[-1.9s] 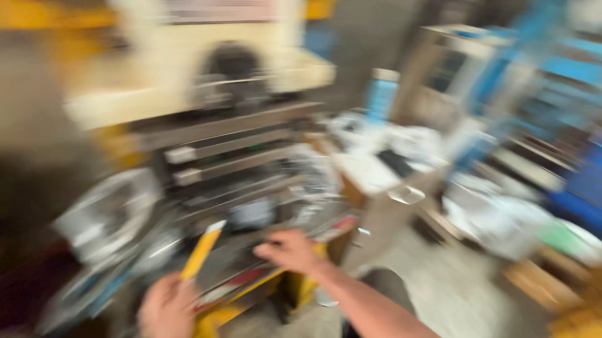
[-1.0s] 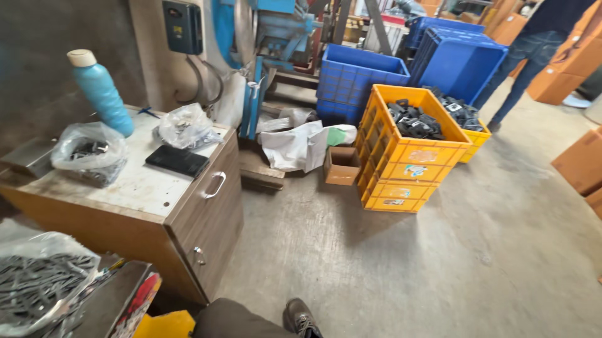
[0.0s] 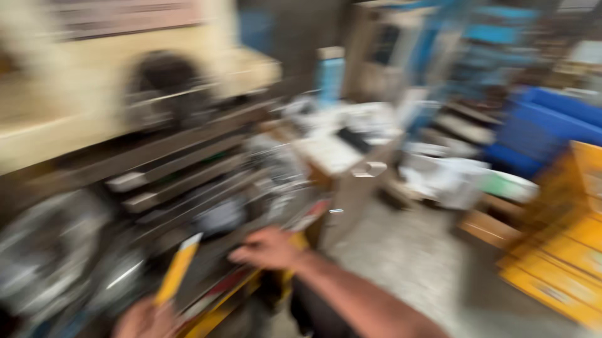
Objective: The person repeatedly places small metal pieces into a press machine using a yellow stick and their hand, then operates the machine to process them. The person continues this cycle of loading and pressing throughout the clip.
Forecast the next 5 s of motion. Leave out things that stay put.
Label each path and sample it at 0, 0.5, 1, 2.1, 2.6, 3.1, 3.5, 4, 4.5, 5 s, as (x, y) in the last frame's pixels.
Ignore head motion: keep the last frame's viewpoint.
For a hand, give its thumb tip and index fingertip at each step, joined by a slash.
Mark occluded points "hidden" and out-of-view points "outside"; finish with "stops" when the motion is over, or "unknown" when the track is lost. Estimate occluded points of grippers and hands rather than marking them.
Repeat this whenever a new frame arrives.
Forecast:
yellow stick with metal tip: (178, 269) (190, 264) (150, 216) (165, 205) (166, 202) (171, 201) (177, 199) (165, 230) stops
left hand: (154, 292)/(152, 289) (177, 298)/(178, 295) (138, 242)/(137, 238) (155, 223)/(152, 221) (151, 218)/(147, 216) (158, 217)/(156, 217) (174, 212)/(171, 212) (156, 260)/(156, 263) (166, 263)/(166, 263) (171, 261)/(172, 260)
right hand: (225, 253)/(220, 254) (245, 255)/(261, 252) (248, 259)/(262, 253) (253, 258)/(261, 254) (252, 260)/(260, 255) (251, 259)/(261, 253) (251, 258)/(264, 251) (248, 244)/(247, 232) (202, 205)/(203, 169) (210, 198)/(209, 166)

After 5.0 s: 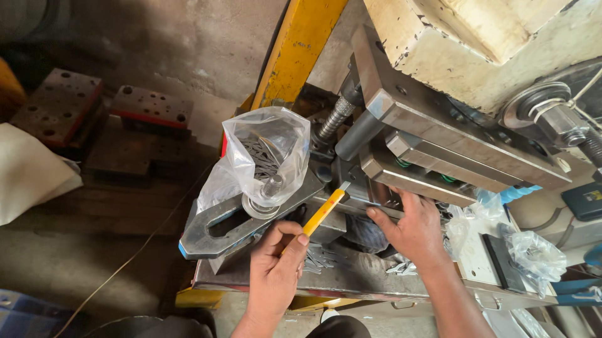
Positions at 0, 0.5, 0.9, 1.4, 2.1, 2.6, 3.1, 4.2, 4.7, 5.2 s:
yellow stick with metal tip: (323, 212) (321, 212) (330, 207) (320, 216) (325, 214) (331, 212) (334, 212) (336, 187) (319, 207) (312, 220)
left hand: (304, 239)/(304, 238) (303, 239)/(303, 240) (315, 232)/(314, 233) (300, 244)/(300, 241) (307, 240)/(307, 238) (319, 235)/(317, 235) (315, 238)/(315, 236) (322, 194)/(322, 191) (296, 230)/(295, 228) (288, 246)/(289, 245)
right hand: (370, 211)/(391, 183) (342, 214)/(362, 176) (367, 199)/(374, 193) (352, 226)/(369, 198) (363, 193)/(371, 176) (375, 185)/(382, 188) (359, 189)/(372, 188) (353, 205)/(353, 172) (351, 201)/(353, 172) (354, 200)/(357, 178)

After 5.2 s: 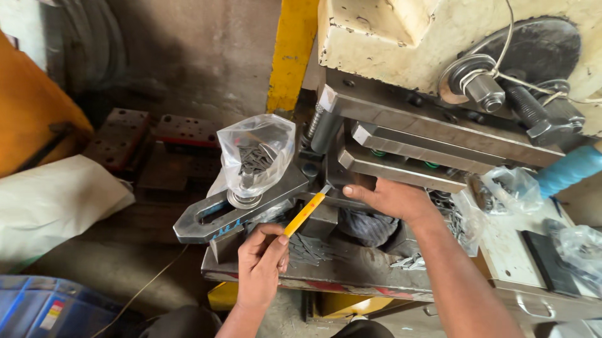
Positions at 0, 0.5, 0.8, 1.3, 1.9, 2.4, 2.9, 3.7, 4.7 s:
yellow stick with metal tip: (306, 213) (306, 216) (305, 216) (301, 214) (296, 214) (293, 223) (294, 223) (298, 220) (302, 220)
small thin metal strip: hidden hidden hidden hidden (349, 264) hidden hidden (389, 214) hidden
left hand: (283, 238)/(285, 238) (286, 242)/(288, 238) (285, 242)/(286, 237) (280, 241)/(281, 237) (275, 239)/(275, 235) (271, 249)/(270, 243) (271, 250)/(271, 244) (279, 247)/(280, 241) (285, 246)/(287, 239)
right hand: (348, 193)/(355, 173) (345, 199)/(361, 168) (350, 203)/(370, 193) (344, 199)/(362, 160) (357, 274)/(360, 265) (329, 287)/(338, 264) (342, 297)/(359, 274) (388, 238)/(394, 215) (352, 192)/(370, 158)

